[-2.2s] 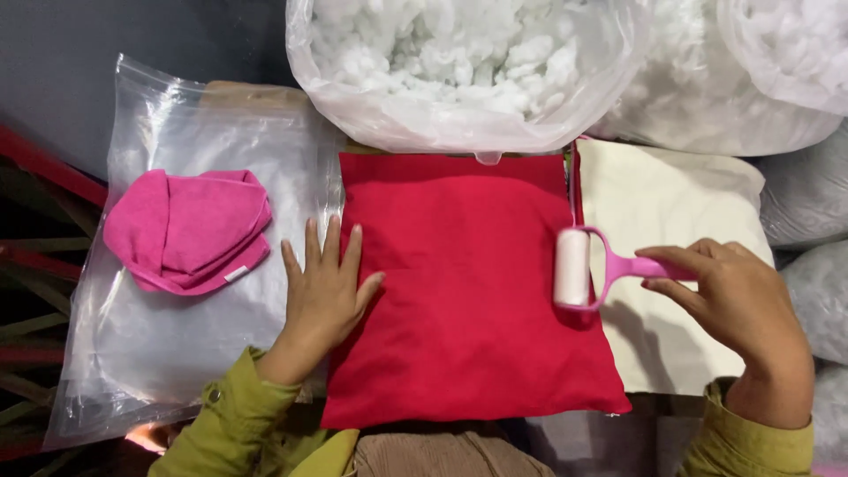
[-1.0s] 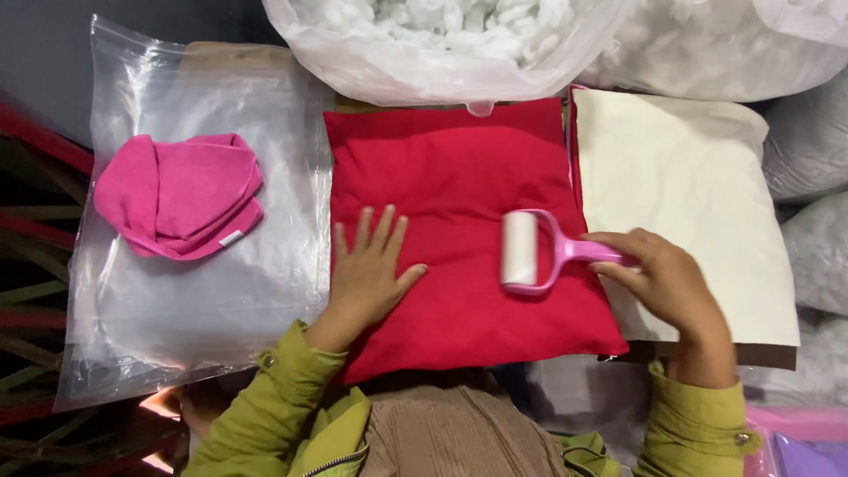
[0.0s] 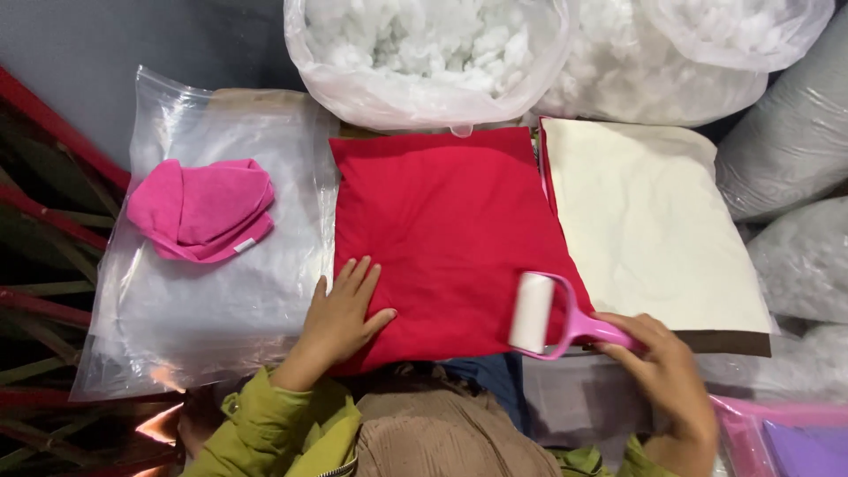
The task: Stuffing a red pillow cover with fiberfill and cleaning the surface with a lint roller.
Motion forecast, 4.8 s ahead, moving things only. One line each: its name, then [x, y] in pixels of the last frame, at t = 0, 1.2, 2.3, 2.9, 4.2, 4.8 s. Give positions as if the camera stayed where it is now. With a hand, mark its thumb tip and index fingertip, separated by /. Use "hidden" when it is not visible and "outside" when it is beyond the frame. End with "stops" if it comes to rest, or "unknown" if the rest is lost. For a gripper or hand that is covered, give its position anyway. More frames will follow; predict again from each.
red pillow: [448, 246] [478, 252] [441, 237] [443, 228] [435, 231] [435, 227]
pink lint roller: [570, 321] [613, 235] [613, 235] [622, 218] [551, 302] [568, 211]
left hand: [395, 306]/[378, 263] [457, 192]/[461, 172] [398, 265]/[381, 224] [414, 250]/[388, 209] [384, 304]/[384, 279] [364, 218]/[344, 176]
right hand: [600, 344]/[596, 310] [582, 303]/[588, 260] [459, 264]/[473, 225] [616, 248]/[632, 241] [574, 322]/[567, 298] [584, 221]/[588, 204]

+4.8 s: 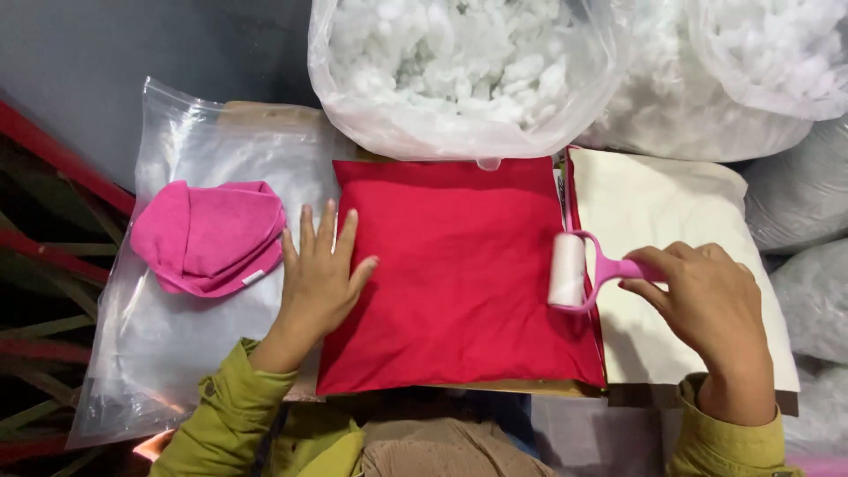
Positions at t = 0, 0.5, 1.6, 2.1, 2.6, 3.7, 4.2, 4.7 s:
red pillow: [453, 273] [465, 264] [456, 266] [445, 286] [436, 285] [474, 287] [480, 288] [459, 275]
pink lint roller: [599, 270] [596, 211] [499, 332] [545, 378] [571, 348] [586, 214] [587, 183] [523, 241]
left hand: [379, 261]/[358, 215] [377, 243]/[351, 199] [438, 314]/[423, 270] [395, 340]/[393, 334] [412, 325]/[395, 271] [411, 242]/[397, 201] [438, 241]/[428, 198] [436, 251]/[425, 212]
right hand: [615, 280]/[619, 260] [610, 221]/[621, 209] [537, 349]/[534, 319] [572, 399]/[570, 364] [590, 362]/[585, 330] [617, 237]/[617, 212] [616, 199]/[616, 179] [565, 256]/[563, 230]

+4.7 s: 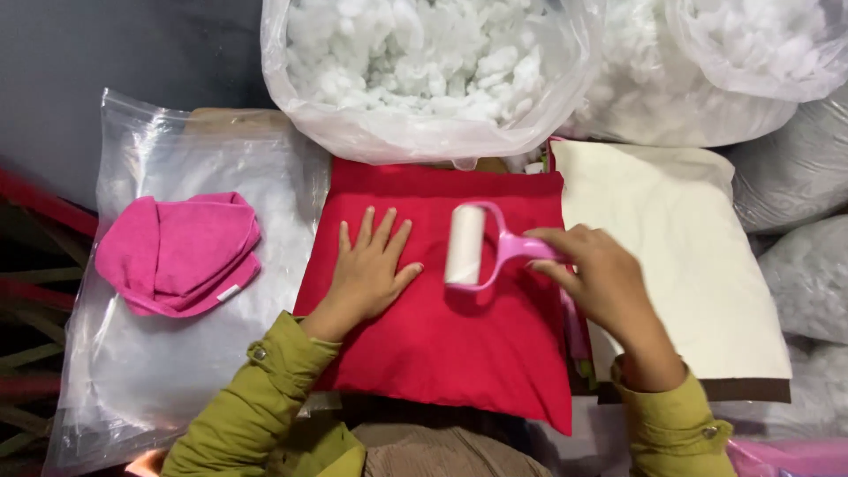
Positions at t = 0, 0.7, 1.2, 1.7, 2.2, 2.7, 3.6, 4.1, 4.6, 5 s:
red pillow: [441, 281] [454, 293] [453, 288] [453, 288] [453, 288] [455, 284] [452, 295] [445, 299] [446, 285] [451, 275]
pink lint roller: [502, 246] [600, 350] [620, 378] [567, 316] [501, 237] [516, 198] [487, 351] [516, 390] [545, 361] [479, 347]
left hand: [415, 258]/[403, 217] [372, 335]/[346, 291] [370, 347]/[350, 299] [401, 307]/[379, 245] [420, 242]/[406, 190] [435, 241]/[418, 185] [418, 329]/[405, 285] [410, 361]/[392, 314] [390, 351]/[373, 304] [376, 328]/[364, 286]
right hand: [546, 260]/[543, 232] [619, 382]/[619, 345] [640, 420]/[641, 376] [600, 351]/[599, 310] [545, 253]/[542, 220] [556, 203]/[554, 182] [535, 368]/[531, 332] [557, 416]/[551, 382] [570, 395]/[569, 358] [512, 372]/[507, 338]

